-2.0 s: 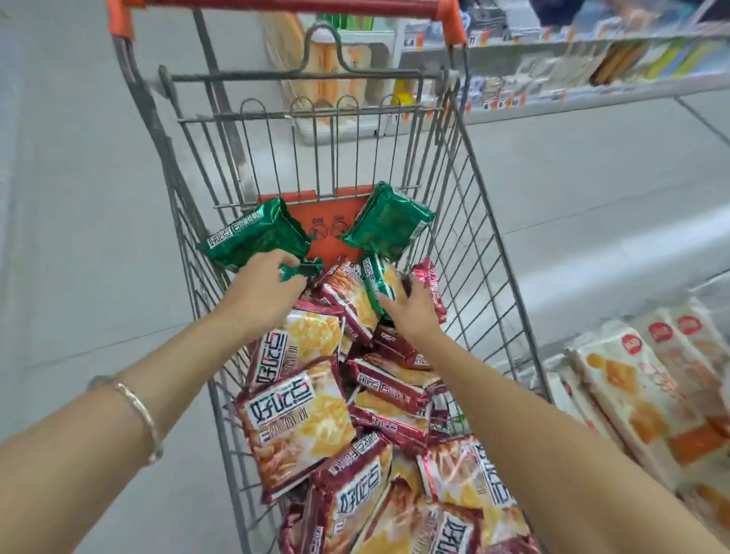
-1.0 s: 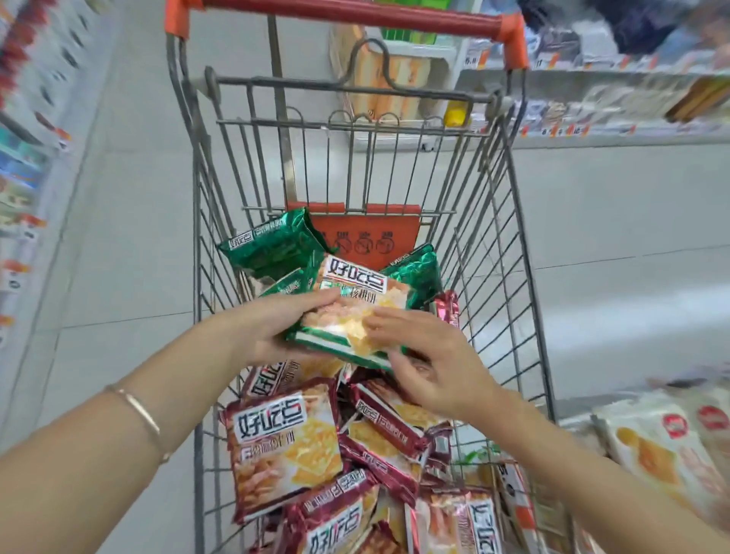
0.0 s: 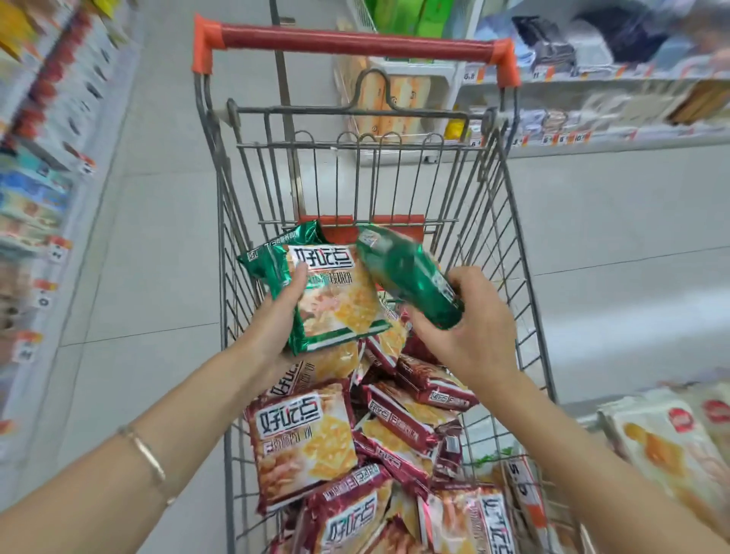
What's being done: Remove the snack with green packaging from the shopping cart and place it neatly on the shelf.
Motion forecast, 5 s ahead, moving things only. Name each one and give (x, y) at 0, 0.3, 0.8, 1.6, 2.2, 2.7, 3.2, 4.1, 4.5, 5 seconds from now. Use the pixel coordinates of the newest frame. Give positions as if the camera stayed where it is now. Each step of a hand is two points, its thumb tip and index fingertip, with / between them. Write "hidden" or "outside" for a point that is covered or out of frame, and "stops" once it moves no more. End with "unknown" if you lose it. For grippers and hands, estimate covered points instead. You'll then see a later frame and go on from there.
green biscuit packet: (331, 295) (307, 291) (379, 289) hidden hidden hidden hidden hidden hidden hidden
green biscuit packet: (408, 275) (376, 288) (462, 321) hidden hidden hidden hidden hidden hidden hidden
green biscuit packet: (305, 288) (305, 288) hidden hidden hidden hidden hidden (308, 292) (305, 293) (310, 307)
left hand: (315, 264)/(326, 283) (327, 275)/(351, 283) (453, 285)/(415, 282) unknown
right hand: (410, 307)/(442, 287) (380, 277)/(371, 288) (454, 332)/(490, 281) unknown

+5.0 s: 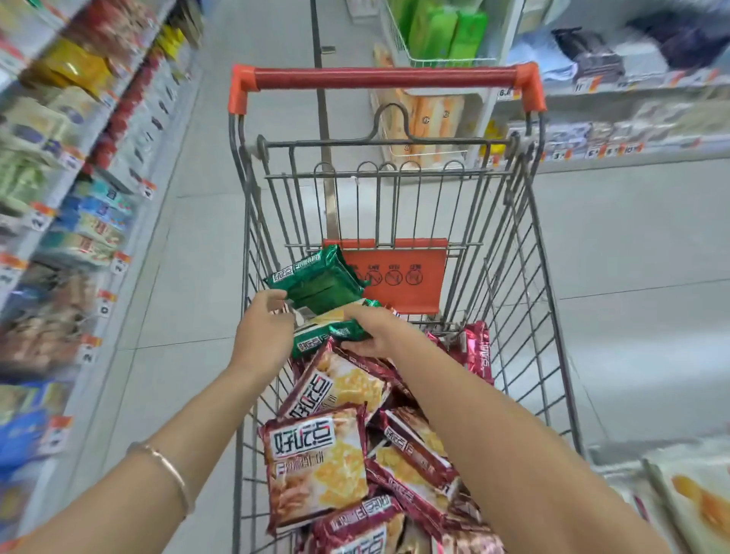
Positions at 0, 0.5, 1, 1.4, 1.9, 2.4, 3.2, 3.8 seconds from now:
green biscuit packet: (331, 328) (358, 301) (270, 293) (264, 288) (337, 317) (348, 367) (489, 444) hidden
green biscuit packet: (317, 281) (341, 277) (367, 272) (391, 267) (380, 290) (389, 326) (564, 405) hidden
left hand: (284, 312)/(285, 288) (311, 278)/(326, 299) (241, 263)/(260, 270) (206, 261)/(261, 265) (291, 267)/(334, 285) (332, 308)/(371, 329) (522, 364)/(498, 346) unknown
right hand: (340, 321)/(350, 321) (413, 307)/(388, 288) (343, 311)/(328, 277) (394, 297)/(402, 263) (356, 302)/(383, 269) (364, 297)/(413, 229) (574, 422)/(586, 396) unknown

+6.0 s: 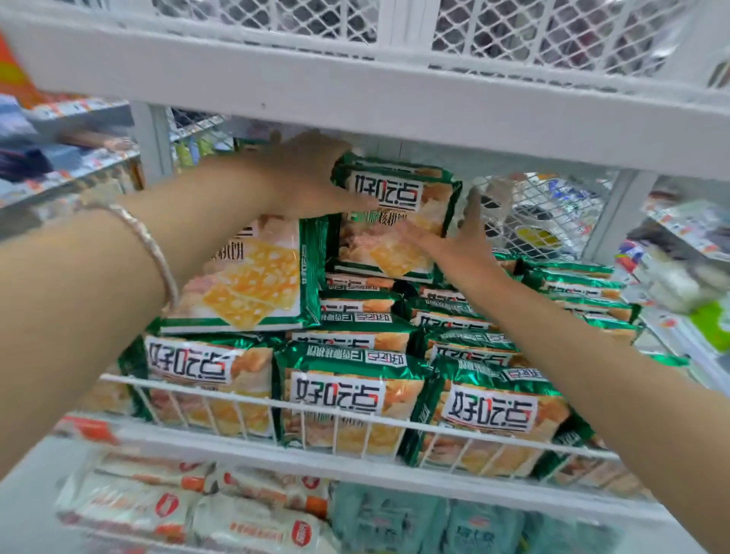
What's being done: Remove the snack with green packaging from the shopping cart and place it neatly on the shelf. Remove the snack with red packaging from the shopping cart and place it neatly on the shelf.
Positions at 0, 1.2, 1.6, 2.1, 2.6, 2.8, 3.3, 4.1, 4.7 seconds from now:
green biscuit packet: (391, 223) (392, 220) (385, 227) (374, 225) stops
left hand: (368, 182)/(345, 141) (370, 235)/(376, 160) (350, 246)/(362, 152) (280, 298)/(237, 171) (230, 326)/(237, 228) (185, 301)/(161, 210) (86, 415)/(109, 312) unknown
right hand: (390, 224)/(467, 182) (403, 243)/(425, 166) (388, 275)/(415, 184) (370, 297)/(385, 207) (333, 390)/(312, 325) (246, 354)/(237, 272) (127, 417)/(174, 314) outside outside

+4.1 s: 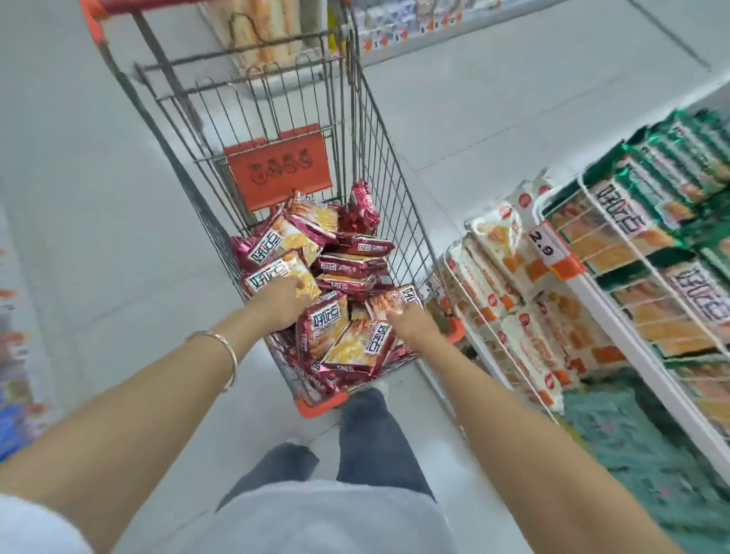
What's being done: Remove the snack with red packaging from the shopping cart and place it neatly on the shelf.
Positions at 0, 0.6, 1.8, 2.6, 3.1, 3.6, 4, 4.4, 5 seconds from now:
red biscuit packet: (323, 324) (351, 284) (274, 235) hidden hidden outside outside outside outside
red biscuit packet: (359, 346) hidden (327, 209) hidden outside outside outside outside outside
left hand: (309, 293)/(300, 286) (348, 264)/(323, 273) (244, 195)/(261, 230) unknown
right hand: (385, 316)/(407, 309) (354, 263)/(348, 261) (348, 191)/(343, 206) unknown

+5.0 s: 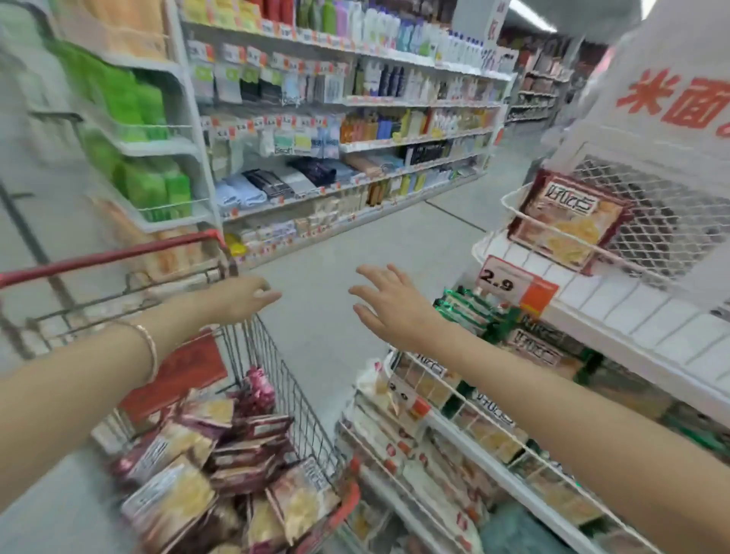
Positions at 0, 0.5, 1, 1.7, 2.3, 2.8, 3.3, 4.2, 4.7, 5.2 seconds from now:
red biscuit packet: (302, 497) (302, 497) (301, 505) (206, 504) (192, 500) (174, 456) (257, 281) (588, 203) (576, 200) (585, 195)
red biscuit packet: hidden (258, 426) (258, 426) (243, 431) (225, 425) (212, 430) (311, 273) (559, 245) (549, 239) (560, 233)
left hand: (279, 292)/(267, 297) (186, 444)/(179, 465) (189, 484)/(187, 491) (216, 499)/(203, 500) (180, 481)/(166, 513) (184, 416)/(209, 441) (295, 258)/(298, 276) (557, 235)/(553, 181) (544, 233)/(571, 176) (533, 243)/(582, 180)
right hand: (355, 305)/(353, 291) (301, 470)/(296, 465) (306, 486)/(289, 465) (256, 437)/(251, 419) (256, 417)/(254, 417) (235, 431)/(223, 417) (318, 295)/(323, 274) (578, 258)/(575, 262) (573, 232)/(597, 205) (573, 260)/(576, 199)

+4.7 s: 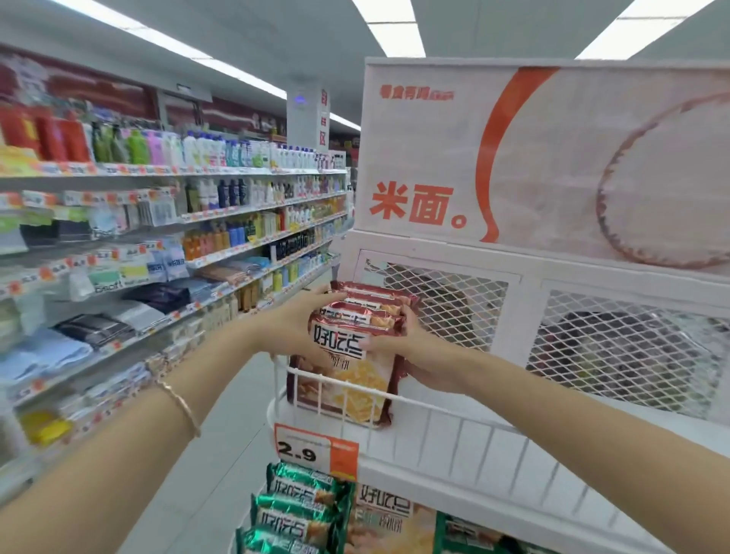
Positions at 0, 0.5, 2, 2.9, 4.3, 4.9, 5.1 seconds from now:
red biscuit packet: outside outside outside outside outside (275, 285) (332, 294)
red biscuit packet: outside outside outside outside outside (358, 283) (403, 293)
left hand: (336, 366)/(349, 291) (332, 379)/(360, 293) outside outside outside (299, 244)/(328, 283) (336, 273)/(355, 284)
right hand: (356, 364)/(390, 308) (372, 391)/(353, 322) outside outside outside (345, 293)/(403, 249) (400, 301)/(443, 264)

